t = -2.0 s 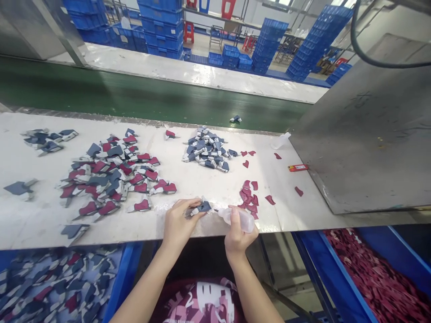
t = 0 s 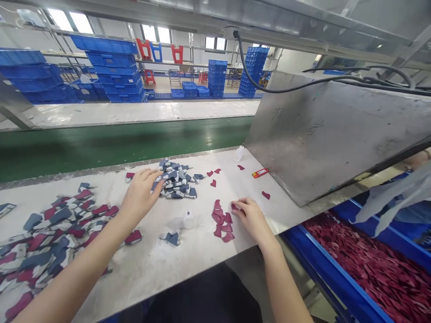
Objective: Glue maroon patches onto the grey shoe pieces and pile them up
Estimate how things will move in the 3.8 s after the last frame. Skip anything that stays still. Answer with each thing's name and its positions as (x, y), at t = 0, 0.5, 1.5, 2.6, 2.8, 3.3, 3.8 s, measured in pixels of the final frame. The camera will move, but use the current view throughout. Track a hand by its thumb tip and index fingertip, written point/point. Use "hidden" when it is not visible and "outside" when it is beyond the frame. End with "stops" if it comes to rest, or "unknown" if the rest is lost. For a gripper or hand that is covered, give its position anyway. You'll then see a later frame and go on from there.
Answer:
grey shoe piece: (172, 238) (173, 240) (177, 255) (180, 261) (178, 266) stops
maroon patch: (235, 206) (237, 208) (182, 254) hidden hidden (184, 268) (182, 263)
left hand: (165, 184)/(166, 177) (173, 243)/(174, 237) (176, 259)/(179, 245) (177, 271)/(180, 257) (174, 273)/(176, 262) (170, 279)/(176, 267) (176, 275)/(180, 257)
right hand: (236, 208)/(230, 204) (231, 208)/(232, 209) (185, 257)/(179, 251) (185, 265)/(181, 258) (187, 268)/(177, 259) (185, 267)/(176, 265) (190, 253)/(174, 261)

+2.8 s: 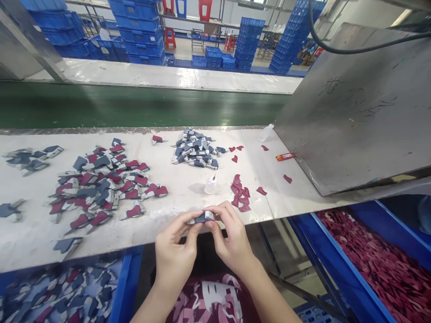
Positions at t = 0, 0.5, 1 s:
right hand: (212, 220)/(203, 211) (210, 220)/(201, 216) (216, 209)/(198, 213)

